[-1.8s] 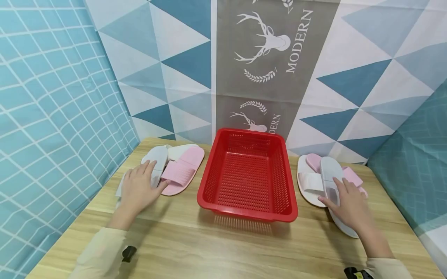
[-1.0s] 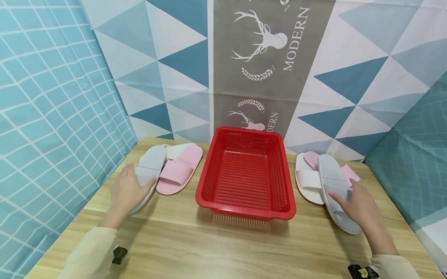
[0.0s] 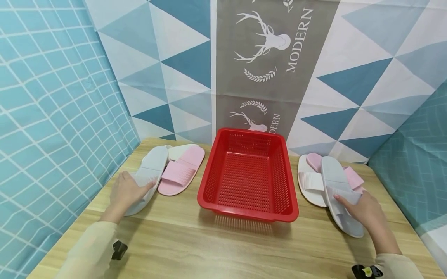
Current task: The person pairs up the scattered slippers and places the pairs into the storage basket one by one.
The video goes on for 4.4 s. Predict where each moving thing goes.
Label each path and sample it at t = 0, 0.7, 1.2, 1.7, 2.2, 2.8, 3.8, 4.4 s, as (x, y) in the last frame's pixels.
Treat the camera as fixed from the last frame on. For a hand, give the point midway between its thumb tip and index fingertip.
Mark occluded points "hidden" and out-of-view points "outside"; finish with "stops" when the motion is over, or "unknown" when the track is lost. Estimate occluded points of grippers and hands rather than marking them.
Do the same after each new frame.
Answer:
gray slipper: (146, 177) (147, 178) (147, 178) (148, 177) (147, 176) (148, 178) (150, 176) (159, 172)
gray slipper: (340, 195) (341, 194) (340, 194) (340, 194) (340, 194) (340, 195) (343, 189) (338, 185)
left hand: (133, 180) (132, 185) (133, 187) (133, 187) (134, 187) (133, 187) (139, 183) (143, 180)

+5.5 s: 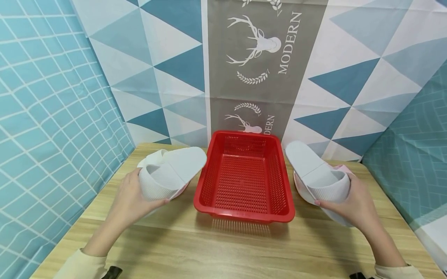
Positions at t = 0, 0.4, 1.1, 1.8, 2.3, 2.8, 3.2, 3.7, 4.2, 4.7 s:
gray slipper: (168, 177) (174, 179) (181, 187) (186, 197) (188, 201) (187, 203) (188, 202) (190, 204) (192, 202) (194, 198)
gray slipper: (321, 181) (316, 181) (305, 186) (296, 197) (289, 206) (288, 209) (289, 208) (292, 208) (291, 204) (291, 201)
left hand: (148, 186) (154, 187) (160, 190) (164, 197) (166, 200) (167, 202) (168, 201) (171, 201) (175, 198) (177, 194)
right hand: (323, 187) (321, 191) (316, 194) (311, 203) (302, 211) (302, 214) (303, 213) (304, 213) (302, 208) (303, 205)

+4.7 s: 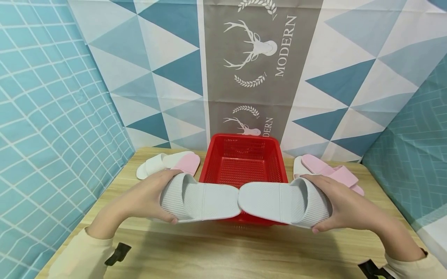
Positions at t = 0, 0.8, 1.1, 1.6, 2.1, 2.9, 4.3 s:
gray slipper: (193, 201) (196, 201) (197, 201) (199, 200) (201, 200) (202, 199) (206, 201)
gray slipper: (289, 203) (287, 202) (286, 202) (286, 202) (283, 202) (281, 202) (279, 203)
left hand: (175, 198) (177, 196) (177, 196) (180, 195) (181, 195) (184, 194) (187, 196)
right hand: (302, 206) (301, 204) (300, 204) (300, 204) (296, 204) (295, 204) (292, 205)

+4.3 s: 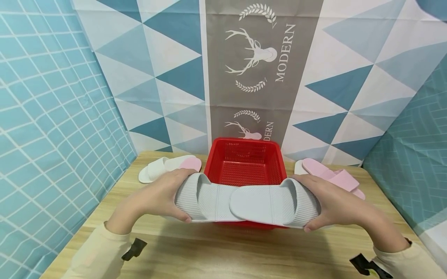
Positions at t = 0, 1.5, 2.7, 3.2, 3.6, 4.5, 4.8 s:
gray slipper: (207, 202) (210, 203) (213, 204) (216, 204) (217, 203) stops
gray slipper: (279, 205) (272, 204) (268, 205) (266, 205) stops
left hand: (190, 198) (192, 198) (196, 200) (200, 199) (202, 198) (206, 199) (206, 200)
right hand: (292, 206) (284, 205) (280, 207) stops

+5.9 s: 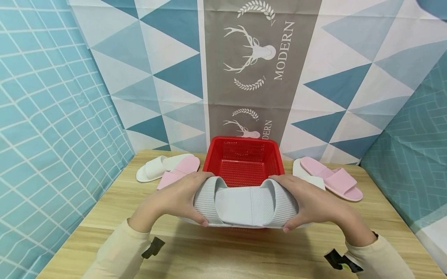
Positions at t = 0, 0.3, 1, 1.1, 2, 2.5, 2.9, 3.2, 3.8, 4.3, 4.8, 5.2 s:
gray slipper: (220, 205) (220, 206) (222, 205) (222, 205) (225, 206) (226, 206) (226, 207) (227, 207) (230, 206) (231, 206) (229, 205) (227, 201)
gray slipper: (258, 205) (257, 206) (255, 205) (255, 205) (252, 206) (250, 206) (247, 206) (246, 206) (244, 205) (243, 204) (248, 202) (251, 196)
left hand: (208, 201) (208, 202) (211, 201) (211, 202) (216, 204) (218, 204) (219, 205) (220, 205) (224, 205) (224, 204) (220, 203) (218, 200)
right hand: (271, 206) (269, 207) (268, 205) (268, 205) (266, 206) (262, 207) (257, 207) (257, 206) (255, 205) (251, 204) (254, 197) (278, 180)

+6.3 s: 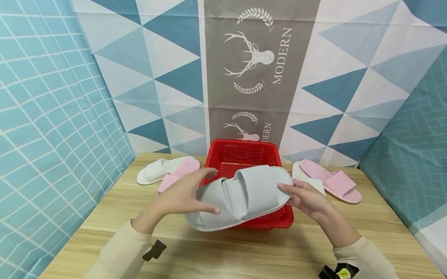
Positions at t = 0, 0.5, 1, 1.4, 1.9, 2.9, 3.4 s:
gray slipper: (226, 203) (226, 210) (228, 220) (232, 212) (233, 201) (238, 186) (240, 171)
gray slipper: (251, 194) (255, 194) (254, 198) (253, 186) (245, 174) (246, 166) (245, 154)
left hand: (215, 193) (209, 200) (217, 209) (221, 203) (219, 194) (207, 177) (196, 182)
right hand: (275, 186) (277, 184) (276, 181) (278, 165) (266, 170) (260, 155) (257, 144)

